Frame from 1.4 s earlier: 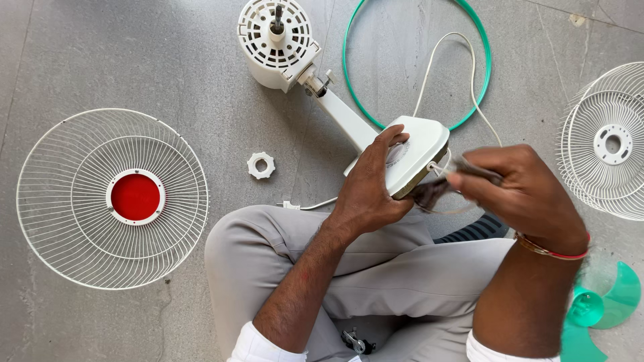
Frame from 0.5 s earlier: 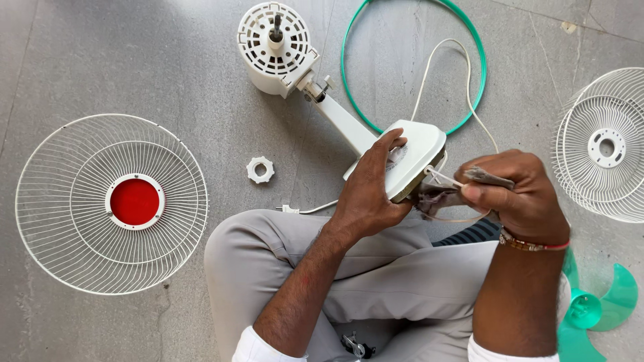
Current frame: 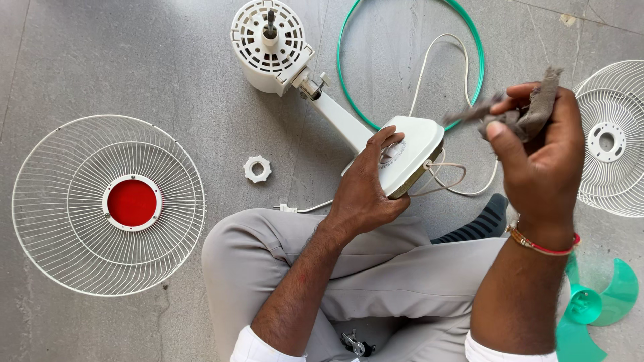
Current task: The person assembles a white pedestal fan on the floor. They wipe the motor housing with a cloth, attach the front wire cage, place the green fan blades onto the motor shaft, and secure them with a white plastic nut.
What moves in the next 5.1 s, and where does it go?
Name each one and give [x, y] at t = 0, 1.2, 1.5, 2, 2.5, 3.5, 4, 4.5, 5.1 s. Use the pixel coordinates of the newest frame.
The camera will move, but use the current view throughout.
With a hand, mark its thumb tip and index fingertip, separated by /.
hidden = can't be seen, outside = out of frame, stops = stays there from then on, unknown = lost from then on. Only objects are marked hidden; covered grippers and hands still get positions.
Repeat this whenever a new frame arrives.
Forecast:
white fan body with motor, base and cord: [334, 114] [357, 114] [356, 111] [369, 106] [369, 105] [351, 115] [351, 120] [336, 121] [262, 86]
grey-brown cleaning cloth: [521, 114] [498, 195] [485, 203] [476, 207] [422, 147] [444, 148] [461, 139] [460, 132] [409, 136]
left hand: [404, 199]/[394, 127] [389, 207]/[409, 141] [393, 196]/[400, 137] [397, 172]/[390, 127] [399, 173]/[393, 130] [401, 186]/[405, 145] [328, 127]/[314, 122] [326, 101]/[296, 82] [286, 80]/[271, 81]
right hand: [490, 116]/[504, 101] [488, 164]/[483, 161] [487, 209]/[499, 196] [486, 208]/[486, 184] [413, 143]/[416, 130] [475, 118]/[413, 124] [426, 145]/[420, 130] [430, 152]/[423, 131] [388, 138]/[397, 114]

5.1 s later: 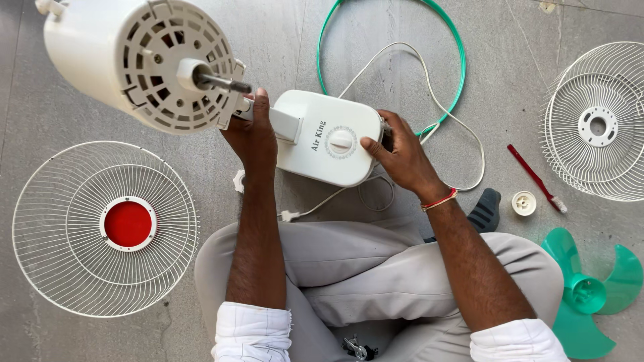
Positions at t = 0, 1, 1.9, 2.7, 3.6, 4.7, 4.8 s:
white fan body with motor, base and cord: [236, 103] [265, 105] [319, 107] [323, 101] stops
grey-brown cleaning cloth: [386, 136] [458, 119] hidden [354, 237] [334, 196] [328, 187] [327, 184]
left hand: [262, 95]/[248, 98] [295, 130]/[288, 122] [327, 144]/[321, 130] [328, 255]/[327, 251] [310, 181]/[312, 185] [319, 177]/[326, 186] [318, 175]/[322, 189]
right hand: [364, 140]/[375, 116] [461, 125]/[462, 100] [353, 165]/[352, 163] [391, 231]/[369, 166] [369, 185]/[364, 180] [354, 162]/[349, 161] [357, 160]/[352, 161]

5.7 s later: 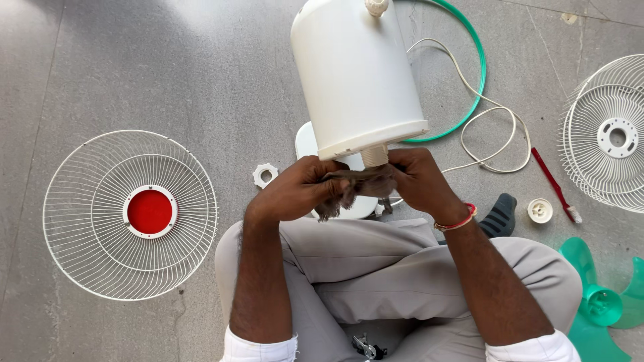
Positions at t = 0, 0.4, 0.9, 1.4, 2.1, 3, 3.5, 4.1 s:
left hand: [350, 181]/[353, 189] [340, 175]/[337, 186] [345, 177]/[348, 189] [353, 185]/[352, 196] [339, 198]/[339, 198] [352, 174]/[353, 184] [350, 184]/[347, 191] [347, 184]/[348, 189]
right hand: [379, 166]/[372, 164] [393, 167]/[381, 170] [389, 161]/[380, 163] [381, 162]/[372, 163] [390, 177]/[381, 179] [386, 159]/[379, 159] [390, 165]/[383, 167] [384, 166]/[375, 171]

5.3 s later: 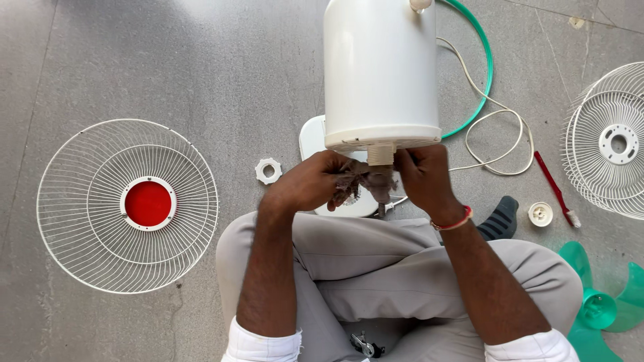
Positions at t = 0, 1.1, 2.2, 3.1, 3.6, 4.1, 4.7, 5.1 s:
grey-brown cleaning cloth: [366, 182] [370, 184] [367, 186] [327, 185] [360, 175] [354, 209] [367, 240] [452, 171]
left hand: [349, 180]/[354, 186] [342, 188]/[346, 193] [349, 189]/[349, 200] [285, 188]/[302, 205] [333, 154]/[327, 175] [335, 195]/[346, 215] [232, 253]/[263, 266] [346, 191]/[342, 204]
right hand: [394, 148]/[385, 154] [376, 172]/[377, 165] [387, 155]/[382, 159] [409, 155]/[409, 166] [419, 170]/[423, 190] [369, 177]/[372, 180] [520, 207]/[497, 210] [457, 128]/[444, 150]

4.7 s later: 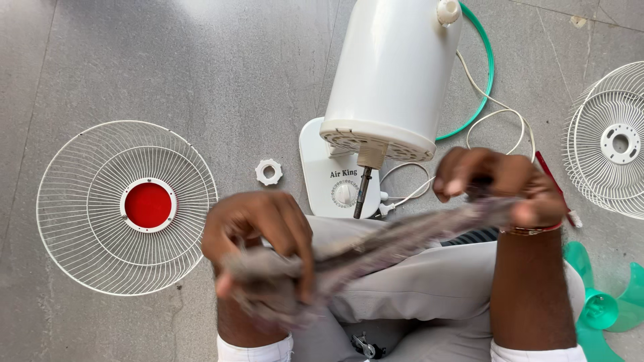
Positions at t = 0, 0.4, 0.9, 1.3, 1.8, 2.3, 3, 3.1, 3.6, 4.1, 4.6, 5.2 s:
grey-brown cleaning cloth: [372, 246] [459, 172] [424, 162] [410, 166] [424, 224] [366, 186] [367, 179] [367, 181] [368, 182] [372, 181] [371, 178] [367, 189]
left hand: [233, 261]/[265, 272] [350, 195]/[346, 206] [370, 193]/[376, 192] [356, 204]/[357, 207] [349, 270]/[346, 278] [354, 191]/[355, 208] [339, 165]/[329, 187] [345, 169]/[329, 195] [361, 170]/[349, 195] [356, 168]/[343, 193] [344, 156]/[337, 185] [356, 192]/[343, 221]
right hand: [531, 212]/[506, 214] [464, 129]/[450, 151] [400, 164]/[403, 165] [394, 174]/[402, 174] [518, 203]/[492, 225] [386, 184]/[391, 192] [398, 179]/[397, 192] [389, 179]/[373, 177] [371, 178]/[375, 189] [384, 176]/[368, 174] [403, 159]/[395, 173] [381, 184]/[380, 188]

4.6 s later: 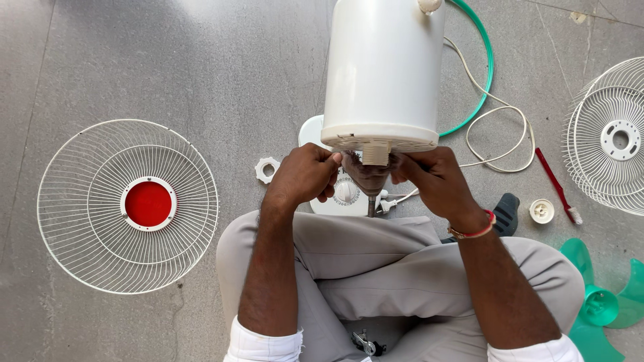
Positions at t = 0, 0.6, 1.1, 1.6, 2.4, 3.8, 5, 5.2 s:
grey-brown cleaning cloth: [367, 176] [363, 187] [352, 210] [366, 207] [372, 171] [352, 264] [357, 257] [353, 264]
left hand: [341, 155]/[333, 184] [351, 189]/[339, 219] [241, 179]/[258, 210] [244, 143]/[257, 174] [301, 133]/[289, 162] [353, 184]/[374, 195] [365, 199]/[358, 208] [357, 199]/[360, 210]
right hand: [399, 157]/[392, 171] [378, 182]/[377, 187] [457, 176]/[439, 195] [498, 189]/[477, 214] [454, 159]/[441, 171] [365, 205]/[378, 204] [368, 202]/[383, 207] [371, 227]/[381, 224]

